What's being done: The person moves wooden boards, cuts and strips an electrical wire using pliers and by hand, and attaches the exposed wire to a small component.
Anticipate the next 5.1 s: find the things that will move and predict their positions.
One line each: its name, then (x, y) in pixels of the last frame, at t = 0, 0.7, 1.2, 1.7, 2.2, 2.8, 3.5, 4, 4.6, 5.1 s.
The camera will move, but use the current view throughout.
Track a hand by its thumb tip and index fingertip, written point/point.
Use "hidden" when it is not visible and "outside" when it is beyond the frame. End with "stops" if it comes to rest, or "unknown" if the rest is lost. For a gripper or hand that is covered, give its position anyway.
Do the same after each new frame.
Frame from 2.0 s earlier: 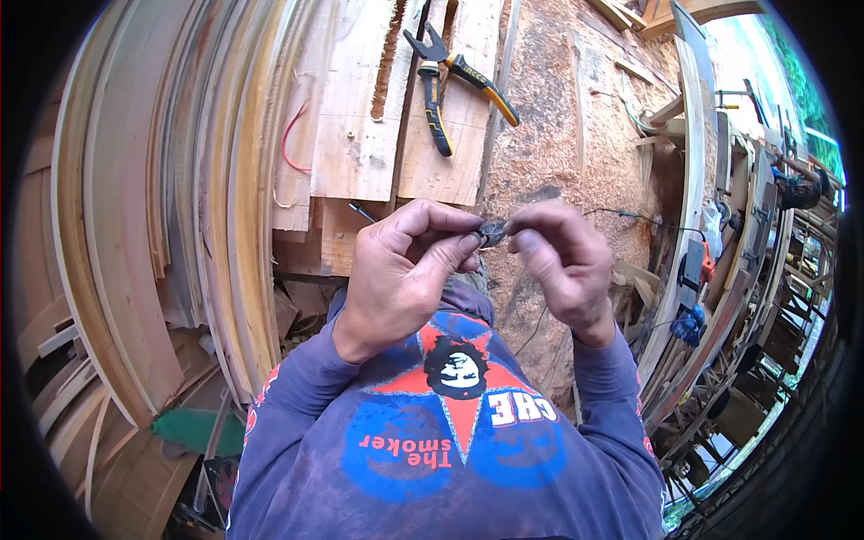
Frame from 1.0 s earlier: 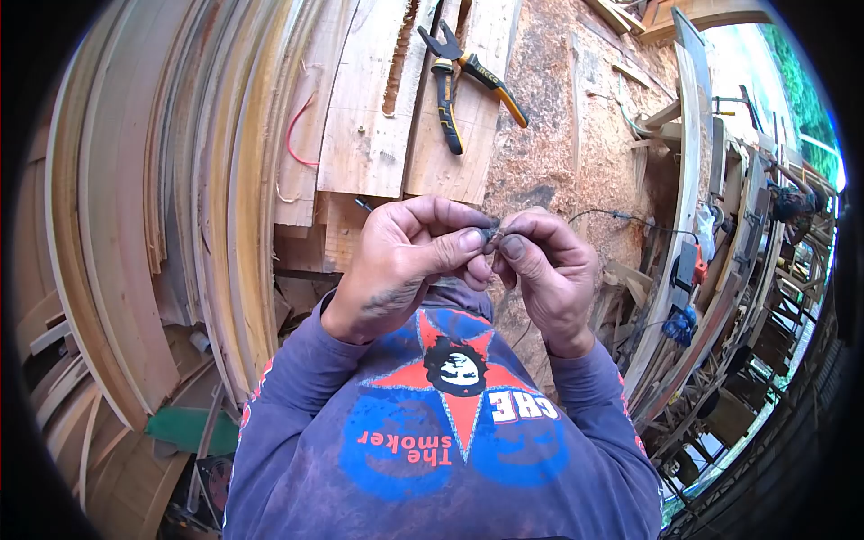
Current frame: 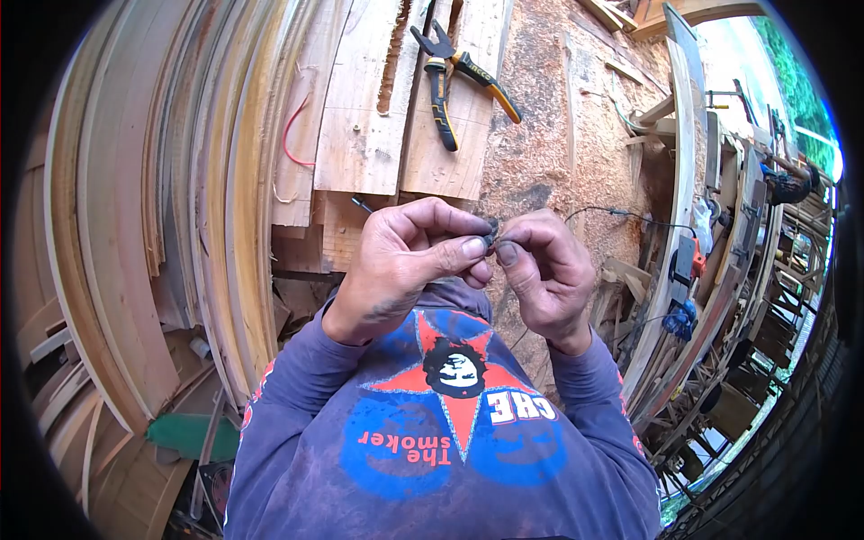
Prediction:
small black electrical component: (489, 242) (479, 249) (472, 250) (460, 242) (460, 247) (466, 255) (443, 256) stops
thin bare copper wire strand: (497, 240) (488, 249) (480, 248) (468, 246) (468, 250) (460, 251) (451, 254) hidden hidden hidden
left hand: (474, 244)/(480, 229) (468, 251)/(475, 238) (461, 266)/(473, 242) (430, 249)/(457, 239) (436, 254)/(457, 244) (442, 257)/(463, 256) (427, 263)/(433, 253) (424, 256)/(435, 253) (436, 259)/(432, 244) (432, 264)/(436, 261)
right hand: (502, 248)/(507, 240) (499, 253)/(499, 238) (489, 256)/(489, 243) (488, 242)/(481, 245) (479, 254)/(486, 243) (478, 258)/(474, 255) (465, 268)/(461, 249) (456, 250)/(457, 263) (476, 273)/(460, 244) (471, 255)/(463, 271)

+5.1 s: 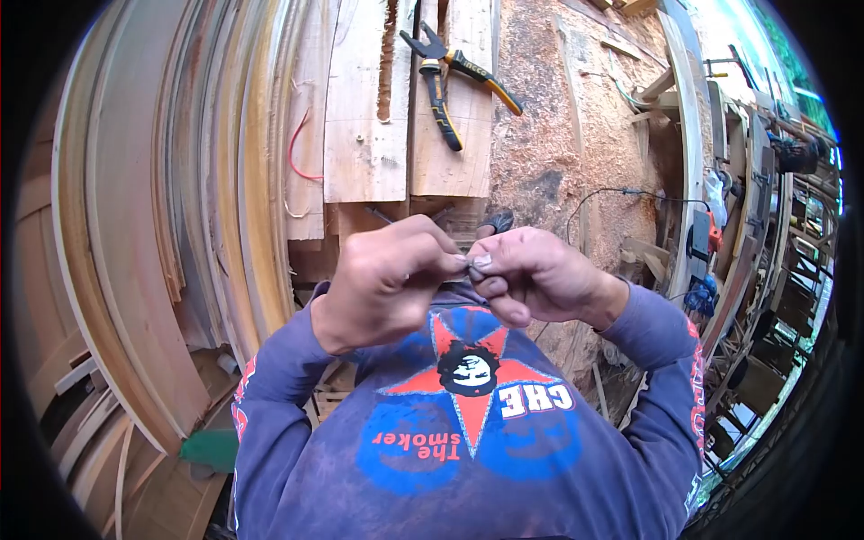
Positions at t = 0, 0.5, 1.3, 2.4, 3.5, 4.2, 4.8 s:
small black electrical component: (462, 262) (455, 267) (454, 251) (444, 258) (451, 264) (456, 254) (444, 256)
thin bare copper wire strand: hidden (463, 261) (465, 244) (457, 245) (461, 255) (465, 249) (454, 253)
left hand: (447, 267)/(450, 264) (441, 280)/(441, 271) (445, 265)/(440, 258) (434, 272)/(431, 264) (439, 276)/(438, 270) (444, 266)/(444, 264) (437, 268)/(424, 258)
right hand: (484, 255)/(478, 271) (493, 281)/(473, 263) (482, 252)/(486, 235) (479, 258)/(474, 240) (478, 269)/(481, 249) (476, 261)/(466, 237) (474, 265)/(467, 246)

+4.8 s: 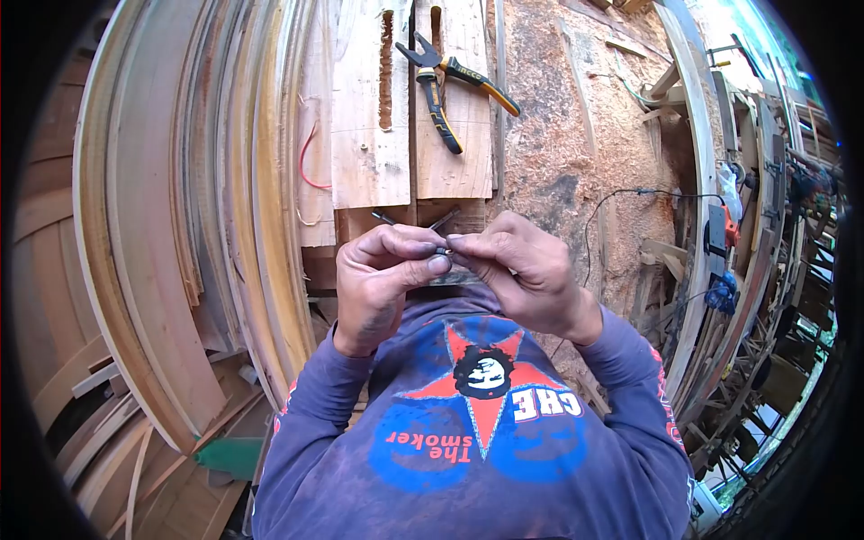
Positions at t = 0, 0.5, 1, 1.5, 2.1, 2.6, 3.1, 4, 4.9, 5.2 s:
small black electrical component: (441, 252) (440, 243) (451, 246) (433, 238) (433, 239) (439, 245) (430, 250) (424, 251) (406, 245) (423, 229)
thin bare copper wire strand: (450, 248) hidden hidden hidden (437, 230) (435, 237) (432, 245) (428, 242) (442, 228) (440, 250)
left hand: (435, 264)/(422, 254) (434, 256)/(438, 231) (447, 256)/(446, 243) (422, 242)/(429, 230) (425, 248)/(432, 229) (424, 250)/(435, 234) (419, 257)/(428, 248) (418, 264)/(415, 244) (402, 256)/(403, 240) (419, 245)/(420, 223)
right hand: (471, 260)/(461, 241) (466, 248)/(452, 240) (469, 249)/(463, 239) (457, 235)/(433, 203) (446, 233)/(439, 223) (454, 233)/(448, 230) (448, 241)/(432, 234) (456, 237)/(440, 227) (463, 229)/(461, 218) (446, 261)/(447, 256)

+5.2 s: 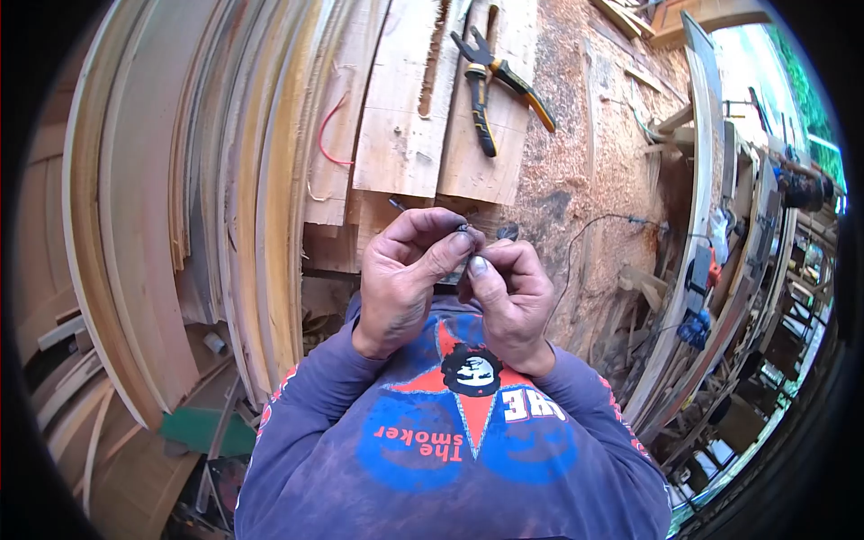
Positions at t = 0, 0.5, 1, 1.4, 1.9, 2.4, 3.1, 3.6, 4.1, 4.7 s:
small black electrical component: (463, 229) (509, 249) (513, 264) (490, 231) (525, 253) (524, 287) (527, 261) (530, 273) (526, 270) (538, 265)
thin bare copper wire strand: (471, 252) (521, 252) (522, 271) (501, 246) (530, 264) (532, 261) (533, 258) (536, 271) (533, 270) (541, 264)
left hand: (457, 244)/(460, 222) (507, 257)/(503, 237) (510, 268)/(508, 253) (495, 240)/(485, 226) (520, 259)/(516, 245) (523, 286)/(519, 276) (512, 270)/(516, 256) (519, 280)/(522, 268) (522, 281)/(520, 270) (511, 274)/(530, 261)
right hand: (475, 264)/(477, 259) (530, 271)/(544, 255) (537, 278)/(535, 270) (562, 243)/(555, 229) (534, 259)/(534, 245) (545, 291)/(548, 283) (542, 269)/(534, 253) (541, 277)/(542, 264) (545, 276)/(545, 266) (545, 280)/(549, 265)

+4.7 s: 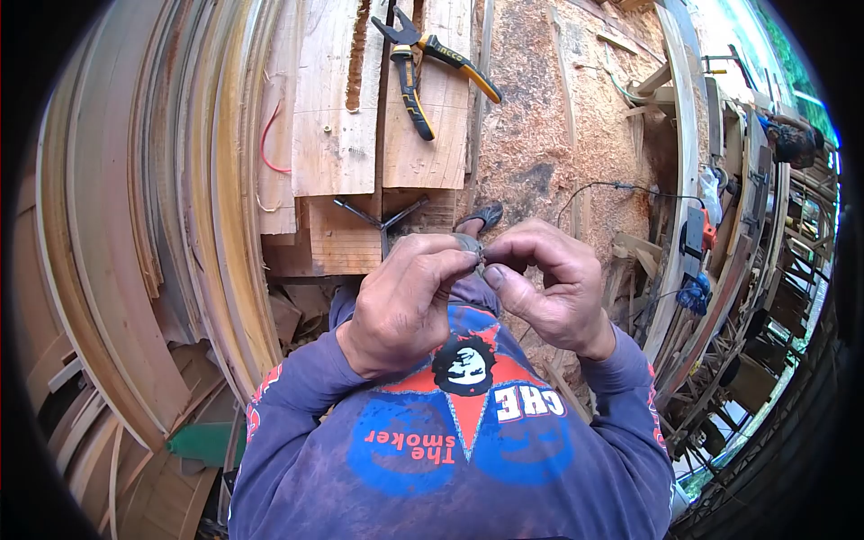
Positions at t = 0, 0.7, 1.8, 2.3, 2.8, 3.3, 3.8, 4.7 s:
small black electrical component: (479, 256) (476, 262) (461, 273) (455, 241) (470, 246) (460, 240) (461, 232) (455, 220)
thin bare copper wire strand: (483, 255) (481, 256) hidden (465, 246) hidden hidden hidden hidden
left hand: (453, 269)/(466, 254) (462, 265)/(468, 252) (461, 276)/(464, 272) (449, 244)/(452, 233) (453, 249)/(458, 243) (444, 247)/(446, 237) (446, 247)/(444, 236) (437, 231)/(447, 213)
right hand: (491, 272)/(493, 255) (490, 260)/(486, 252) (487, 283)/(486, 264) (481, 257)/(476, 227) (482, 256)/(485, 240) (474, 253)/(476, 238) (475, 229)/(470, 223) (469, 227)/(474, 214)

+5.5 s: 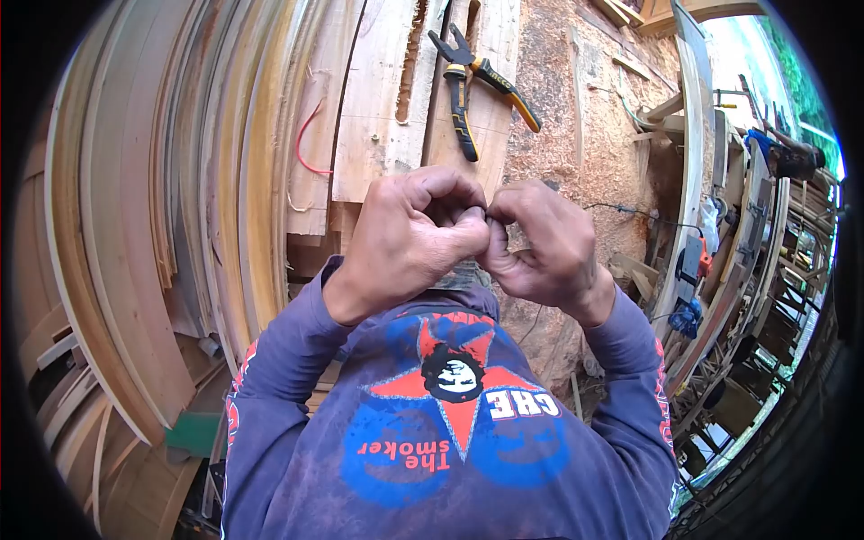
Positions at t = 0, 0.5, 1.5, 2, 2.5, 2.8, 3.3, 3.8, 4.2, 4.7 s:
small black electrical component: (486, 216) (487, 226) (496, 241) (499, 245) (496, 242) (501, 246) (502, 246) (506, 242) (500, 246) (521, 253)
thin bare copper wire strand: hidden hidden hidden (504, 229) (505, 225) (506, 223) (510, 227) (522, 236) hidden hidden
left hand: (477, 217)/(480, 211) (478, 220)/(482, 216) (479, 240)/(489, 229) (488, 240)/(494, 231) (479, 240)/(483, 227) (492, 247)/(497, 232) (488, 253)/(496, 232) (502, 256)/(505, 236) (494, 252)/(506, 241) (498, 257)/(520, 248)
right hand: (490, 217)/(496, 210) (498, 225)/(500, 216) (503, 240)/(500, 231) (515, 253)/(516, 234) (511, 238)/(515, 227) (515, 252)/(525, 248) (529, 258)/(524, 238) (544, 239)/(545, 220) (546, 260)/(534, 245) (549, 280)/(553, 265)

